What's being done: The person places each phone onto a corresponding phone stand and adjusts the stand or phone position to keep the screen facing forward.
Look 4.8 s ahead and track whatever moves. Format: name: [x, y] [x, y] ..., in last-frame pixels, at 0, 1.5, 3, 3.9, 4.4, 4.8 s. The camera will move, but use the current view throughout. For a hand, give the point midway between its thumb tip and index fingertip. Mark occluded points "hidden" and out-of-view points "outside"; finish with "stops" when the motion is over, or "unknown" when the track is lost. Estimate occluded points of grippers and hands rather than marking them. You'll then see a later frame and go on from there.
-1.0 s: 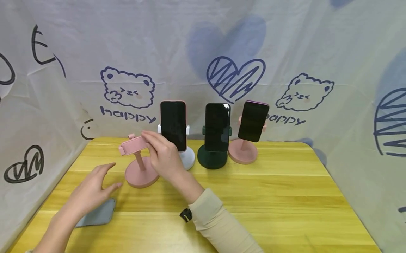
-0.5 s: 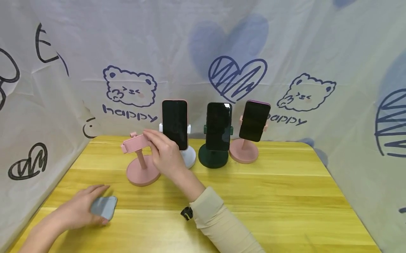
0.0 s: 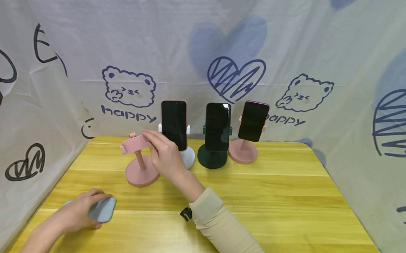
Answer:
phone in light blue case: [93, 210] [102, 190] [146, 151] [159, 151] [169, 153] [171, 152]
left hand: [111, 207] [121, 186] [159, 145] [164, 144] [163, 148] [155, 146]
right hand: [147, 137] [147, 138] [169, 144] [180, 145] [190, 150] [198, 140]

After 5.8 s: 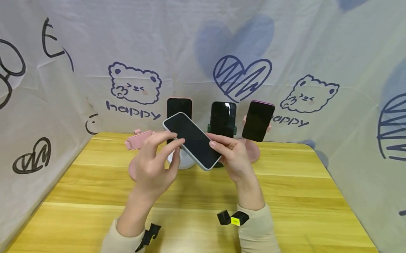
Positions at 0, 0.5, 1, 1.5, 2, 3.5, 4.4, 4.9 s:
phone in light blue case: [192, 141] [191, 137] [189, 138] [194, 151] [194, 143] [153, 106] [139, 112] [139, 113]
left hand: [179, 142] [178, 139] [176, 140] [181, 147] [179, 146] [131, 138] stops
right hand: [206, 138] [207, 137] [205, 137] [203, 144] [202, 140] [160, 108] [147, 112] [145, 117]

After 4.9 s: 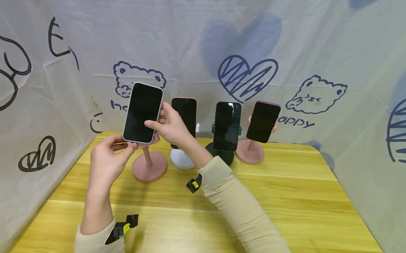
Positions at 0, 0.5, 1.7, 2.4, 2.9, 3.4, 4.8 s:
phone in light blue case: [143, 113] [143, 113] [141, 116] [137, 120] [135, 120] [136, 120] [139, 127]
right hand: [149, 117] [151, 117] [150, 120] [147, 123] [147, 104] [148, 106] [150, 111]

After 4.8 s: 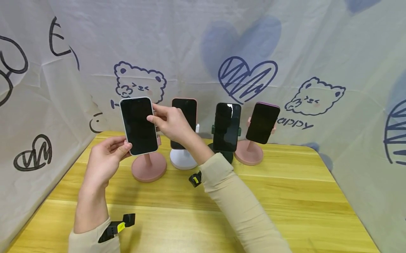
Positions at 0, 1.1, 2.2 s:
phone in light blue case: [139, 126] [139, 131] [140, 135]
right hand: [151, 112] [150, 117] [151, 121]

